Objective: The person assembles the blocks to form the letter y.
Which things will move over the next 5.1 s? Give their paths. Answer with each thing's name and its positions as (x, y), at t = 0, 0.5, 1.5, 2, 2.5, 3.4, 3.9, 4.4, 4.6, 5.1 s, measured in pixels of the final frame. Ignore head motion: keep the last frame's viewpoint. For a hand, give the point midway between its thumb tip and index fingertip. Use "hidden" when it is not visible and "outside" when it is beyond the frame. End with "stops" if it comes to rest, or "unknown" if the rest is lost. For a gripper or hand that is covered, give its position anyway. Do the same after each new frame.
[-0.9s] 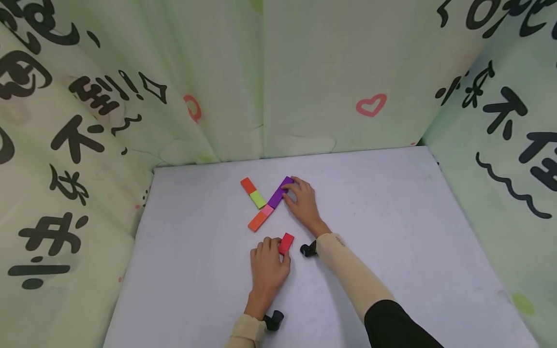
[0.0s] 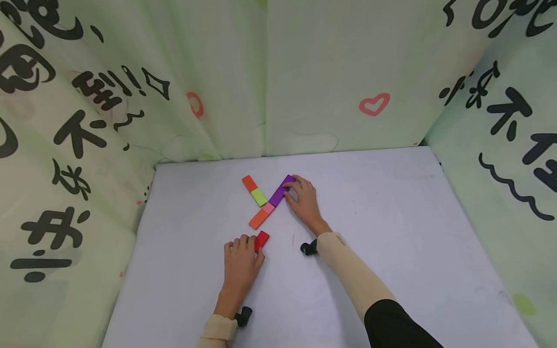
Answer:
red rectangular block: (261, 241) (249, 239) (248, 233) stops
left hand: (264, 243) (253, 241) (251, 218) (254, 194) (259, 189) (262, 190) (262, 189) (261, 190) (258, 196) (256, 226)

